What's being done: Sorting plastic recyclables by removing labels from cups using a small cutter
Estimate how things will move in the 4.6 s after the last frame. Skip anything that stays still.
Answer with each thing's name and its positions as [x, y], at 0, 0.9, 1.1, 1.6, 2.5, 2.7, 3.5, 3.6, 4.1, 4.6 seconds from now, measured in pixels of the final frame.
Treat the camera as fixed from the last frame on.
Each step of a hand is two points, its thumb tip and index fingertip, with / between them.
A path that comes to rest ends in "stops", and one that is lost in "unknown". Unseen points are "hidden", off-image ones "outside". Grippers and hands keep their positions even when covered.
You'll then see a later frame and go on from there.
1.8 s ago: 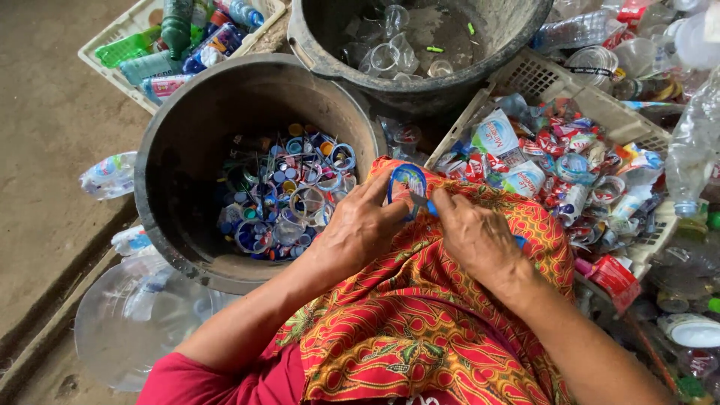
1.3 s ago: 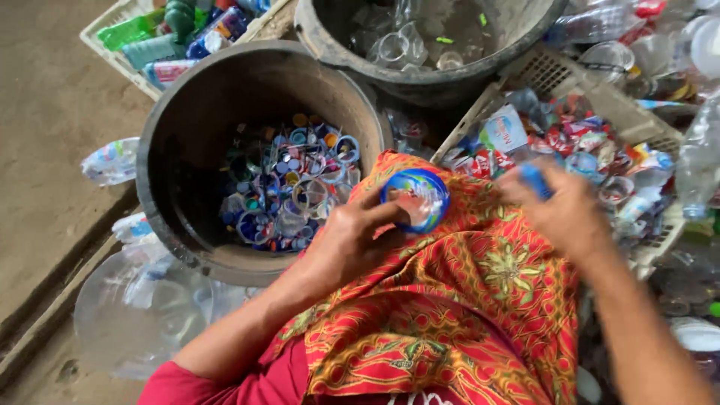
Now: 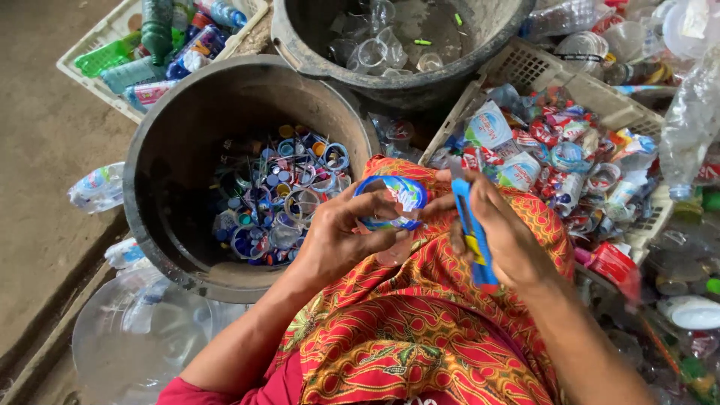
blue utility knife: [472, 234] [453, 230] [450, 230] [456, 230] [402, 202] [395, 195] [403, 192] [405, 189] [412, 187] [389, 201]
clear plastic cup with blue printed top: [390, 220] [385, 223] [383, 222] [380, 223] [364, 183] [367, 176] [376, 168] [375, 166] [377, 175] [367, 187]
blue plastic cup rim: [389, 202] [390, 207] [388, 207] [385, 210] [365, 174] [367, 170] [377, 160] [377, 158] [381, 166] [375, 178]
left hand: [404, 234]/[397, 216] [393, 243]/[388, 226] [391, 243]/[386, 227] [389, 246]/[381, 236] [376, 198]/[372, 185] [378, 193]/[376, 186] [385, 173]/[380, 179] [384, 173]/[381, 178] [369, 191]/[366, 189] [373, 201]/[370, 190]
right hand: [466, 188]/[442, 179] [451, 245]/[427, 203] [447, 242]/[426, 203] [448, 243]/[423, 206] [400, 208]/[391, 186] [398, 203]/[390, 179] [404, 195]/[404, 169] [406, 191]/[405, 163] [413, 189]/[405, 174] [396, 205]/[388, 190]

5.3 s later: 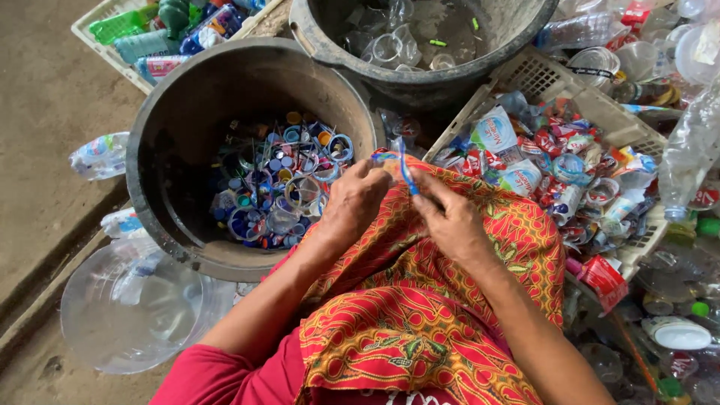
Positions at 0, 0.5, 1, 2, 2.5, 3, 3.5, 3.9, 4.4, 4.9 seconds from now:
blue utility knife: [414, 191] [400, 197] [403, 205] [397, 199] [396, 197] [395, 198] [396, 191] [389, 199] [391, 192] [384, 203]
clear plastic cup with blue printed top: [389, 171] [377, 174] [379, 174] [373, 173] [375, 172] [375, 173] [375, 172] [369, 169] [369, 177] [351, 173]
blue plastic cup rim: [399, 164] [389, 168] [389, 168] [383, 166] [384, 163] [384, 163] [383, 163] [375, 161] [377, 166] [356, 166]
left hand: [388, 180]/[388, 185] [375, 187]/[380, 179] [383, 187]/[387, 182] [382, 196]/[381, 185] [384, 188]/[382, 188] [382, 189]/[379, 191] [372, 191]/[368, 196] [378, 197]/[374, 177] [370, 189]/[371, 189] [362, 192]/[354, 180]
right hand: [422, 199]/[415, 174] [403, 203]/[398, 183] [406, 211]/[401, 184] [401, 205]/[393, 182] [399, 205]/[395, 178] [402, 206]/[398, 182] [400, 197]/[394, 176] [390, 207]/[382, 178] [392, 194]/[386, 167] [378, 205]/[368, 175]

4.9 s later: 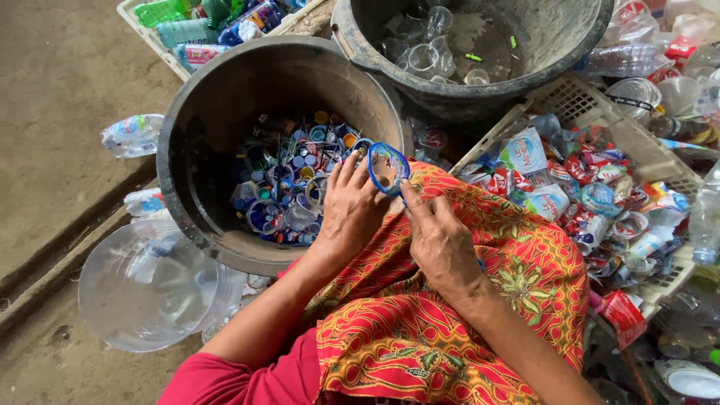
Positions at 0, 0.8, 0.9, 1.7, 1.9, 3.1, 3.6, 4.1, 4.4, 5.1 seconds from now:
blue utility knife: [414, 209] [350, 197] [348, 185] [359, 248] [367, 247] [400, 210] [499, 112] [654, 377] outside outside
clear plastic cup with blue printed top: [382, 175] [303, 220] [311, 204] [303, 208] [309, 217] hidden hidden hidden hidden hidden
blue plastic cup rim: [388, 169] [315, 163] [326, 151] [325, 174] [317, 176] hidden hidden hidden hidden hidden
left hand: [391, 196]/[385, 183] [303, 203]/[310, 202] [300, 210]/[309, 210] [326, 215]/[300, 176] [320, 219]/[315, 216] [349, 180]/[355, 173] [445, 95]/[443, 92] [606, 243]/[615, 242] [663, 285]/[663, 292] [623, 289]/[624, 296]
right hand: [408, 211]/[401, 179] [352, 199]/[338, 182] [350, 192]/[341, 178] [344, 208]/[329, 204] [349, 218]/[334, 205] [369, 196]/[373, 178] [488, 68]/[481, 83] [661, 354]/[628, 352] outside outside

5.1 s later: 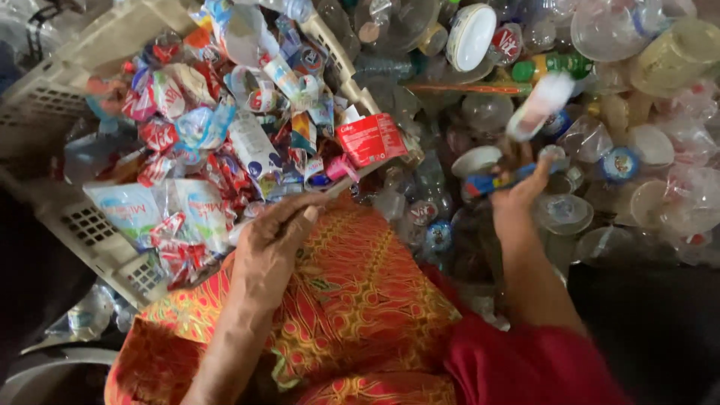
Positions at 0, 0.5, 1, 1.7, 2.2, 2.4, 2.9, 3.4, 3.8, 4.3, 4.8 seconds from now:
blue utility knife: [509, 178] [434, 170] [615, 75] [448, 47] [407, 177] [413, 175] [424, 180] [461, 186] [465, 241] [361, 254] [250, 305]
small clear plastic cup: hidden hidden hidden hidden hidden hidden hidden [450, 149] [454, 172] [337, 166] [5, 248]
small clear plastic cup: hidden hidden hidden hidden hidden hidden hidden hidden [410, 151] [229, 246] hidden
left hand: [307, 209]/[322, 198] [317, 218]/[328, 202] [314, 223]/[322, 202] [312, 228]/[315, 210] [313, 236]/[320, 217] [311, 242]/[317, 221] [315, 242]/[319, 219] [320, 240]/[328, 219] [353, 291]/[360, 272] outside outside/[92, 403]
right hand: [540, 149]/[519, 140] [434, 192]/[444, 189] [670, 44]/[650, 40] [426, 41]/[433, 36] [391, 196]/[406, 186] [400, 197]/[406, 197] [408, 207]/[422, 198] [471, 156]/[452, 152] [491, 215]/[468, 218] [325, 248]/[311, 223] [223, 315]/[199, 290]

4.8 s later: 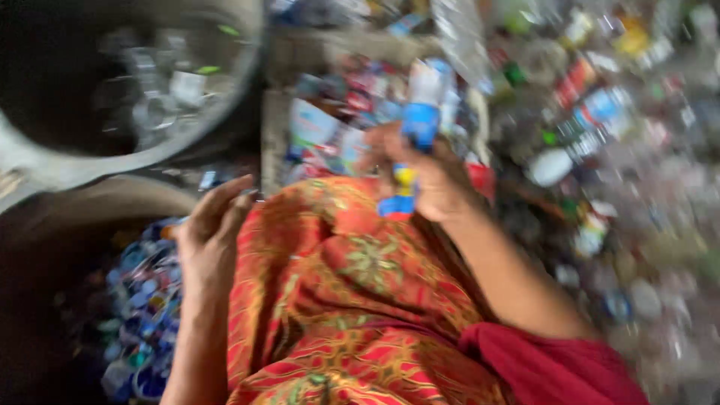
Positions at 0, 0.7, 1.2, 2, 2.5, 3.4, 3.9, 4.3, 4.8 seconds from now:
blue utility knife: [411, 152] [572, 313] [565, 283] [564, 248] [541, 217] [385, 241] [437, 250] [476, 245] [406, 237]
large crushed translucent cup: hidden [505, 299] [505, 299] [465, 209] [242, 184] [209, 262] [237, 275] [208, 293] [4, 250]
clear cup with Club logo: hidden [546, 276] [535, 261] [530, 223] [520, 173] [360, 240] [407, 235] [449, 222] [359, 207]
left hand: [241, 201]/[242, 182] [324, 167]/[328, 146] [310, 175]/[312, 153] [426, 270]/[448, 212] [235, 233]/[255, 212] [199, 269]/[220, 247] [253, 290]/[263, 276] [238, 293]/[236, 274] [265, 253]/[217, 186]
right hand: [403, 141]/[379, 133] [561, 315]/[582, 321] [557, 261]/[582, 276] [549, 219]/[538, 171] [533, 198]/[511, 161] [344, 262]/[357, 226] [406, 244]/[403, 214] [458, 225]/[460, 207] [366, 231]/[367, 190]

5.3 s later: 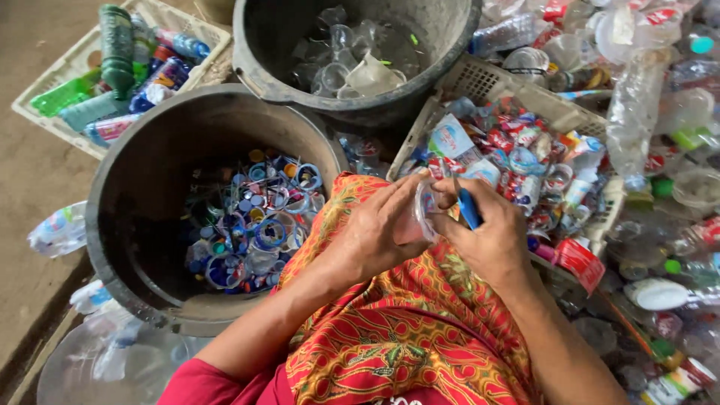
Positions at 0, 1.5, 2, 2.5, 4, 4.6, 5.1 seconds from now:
blue utility knife: [466, 205] [493, 177] [496, 197] [571, 169] [459, 213] [467, 182] [479, 230]
clear cup with Club logo: [419, 214] [444, 197] [446, 207] [426, 220] [431, 206] [424, 215] [351, 147]
left hand: [429, 247]/[426, 176] [447, 215]/[445, 182] [459, 221]/[461, 188] [418, 213]/[433, 200] [442, 234]/[438, 176] [418, 224]/[420, 188] [339, 139]/[337, 126]
right hand: [424, 217]/[439, 186] [463, 165]/[466, 168] [470, 178]/[468, 178] [584, 137]/[588, 137] [423, 218]/[437, 188] [445, 170]/[443, 174] [457, 210]/[455, 207]

